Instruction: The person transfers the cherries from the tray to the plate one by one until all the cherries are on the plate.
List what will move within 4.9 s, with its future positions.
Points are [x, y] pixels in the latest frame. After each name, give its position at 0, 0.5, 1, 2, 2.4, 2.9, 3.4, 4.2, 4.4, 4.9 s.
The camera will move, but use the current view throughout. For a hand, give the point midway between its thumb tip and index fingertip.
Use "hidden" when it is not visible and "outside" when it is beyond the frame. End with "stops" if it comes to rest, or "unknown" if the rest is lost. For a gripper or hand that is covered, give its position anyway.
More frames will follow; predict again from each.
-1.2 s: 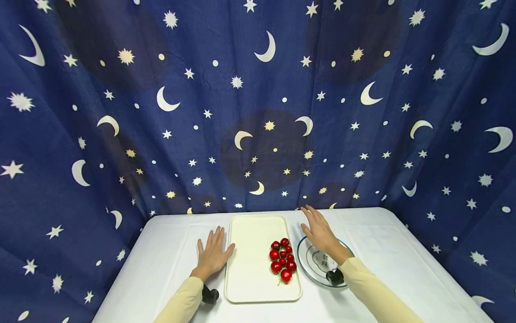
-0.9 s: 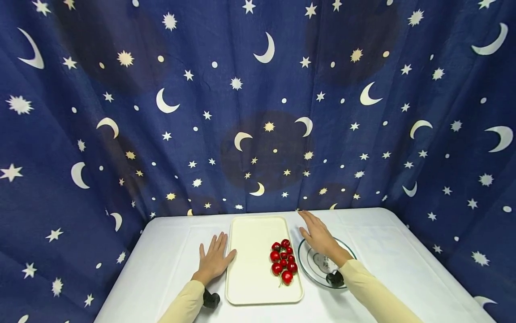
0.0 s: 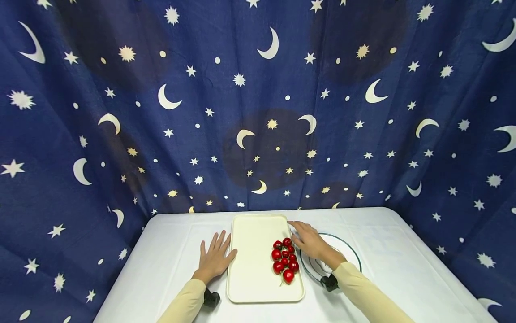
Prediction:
red cherry: [287, 242] [287, 242] [286, 242] [286, 241] [287, 238] [292, 232] [307, 232] [317, 242] [318, 242] hidden
right hand: [299, 230] [297, 236] [296, 242] [294, 242] [295, 240] [300, 232] [314, 234] [325, 245] [325, 244] [320, 237]

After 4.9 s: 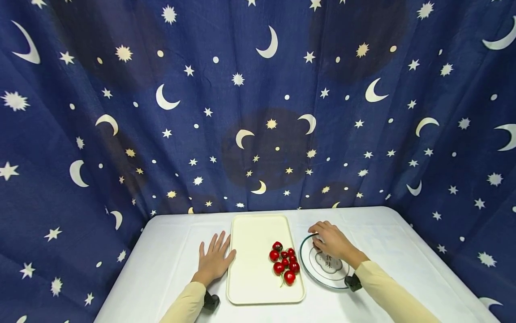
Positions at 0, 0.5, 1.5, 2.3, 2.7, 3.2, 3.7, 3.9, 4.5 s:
red cherry: [277, 246] [277, 246] [277, 246] [277, 244] [277, 244] [280, 242] [291, 234] [298, 234] [309, 239]
right hand: [320, 237] [298, 235] [285, 242] [287, 245] [287, 246] [287, 245] [298, 238] [305, 236] [317, 241]

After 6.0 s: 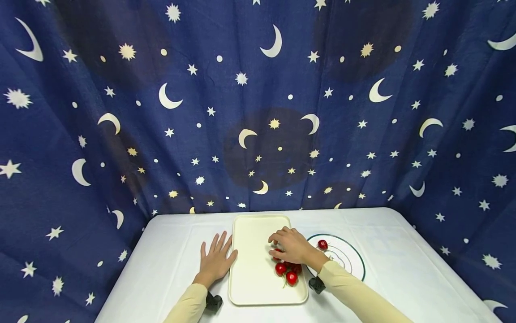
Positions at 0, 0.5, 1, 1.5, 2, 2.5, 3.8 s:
red cherry: [277, 256] [277, 254] [277, 251] [281, 241] [294, 233] [309, 232] [319, 241]
right hand: [279, 249] [279, 254] [280, 254] [284, 245] [297, 234] [313, 233] [322, 230]

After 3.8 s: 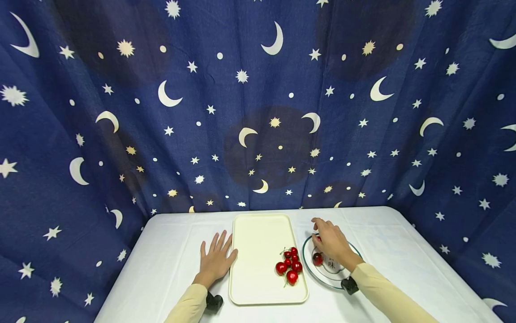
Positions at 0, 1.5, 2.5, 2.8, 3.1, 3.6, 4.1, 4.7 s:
right hand: [322, 229] [290, 248] [288, 250] [288, 251] [286, 252] [286, 253] [291, 256] [292, 254]

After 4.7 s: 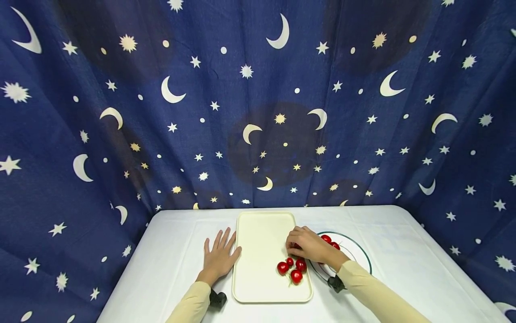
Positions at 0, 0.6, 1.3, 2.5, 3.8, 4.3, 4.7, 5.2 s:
small red cherry: [296, 246] [296, 237] [315, 226] hidden hidden hidden hidden [321, 247]
small dark red cherry: [291, 252] [291, 252] [291, 252] [291, 252] [293, 246] [296, 240] [304, 235] [322, 232]
right hand: [296, 253] [294, 239] [316, 226] [314, 234] [297, 246] [296, 238] [303, 232] [323, 229]

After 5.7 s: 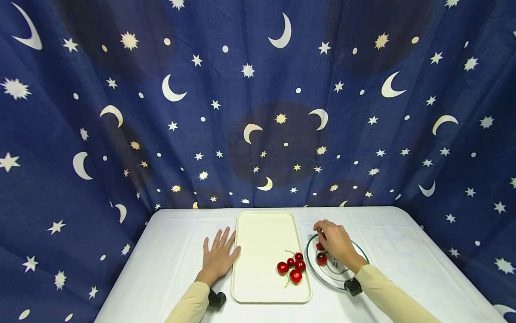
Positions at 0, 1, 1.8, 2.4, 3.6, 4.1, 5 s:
red cherry: [282, 267] [282, 267] [282, 267] [282, 269] [290, 245] [302, 233] [320, 236]
right hand: [326, 233] [324, 240] [302, 241] [283, 262] [292, 251] [305, 237] [324, 238]

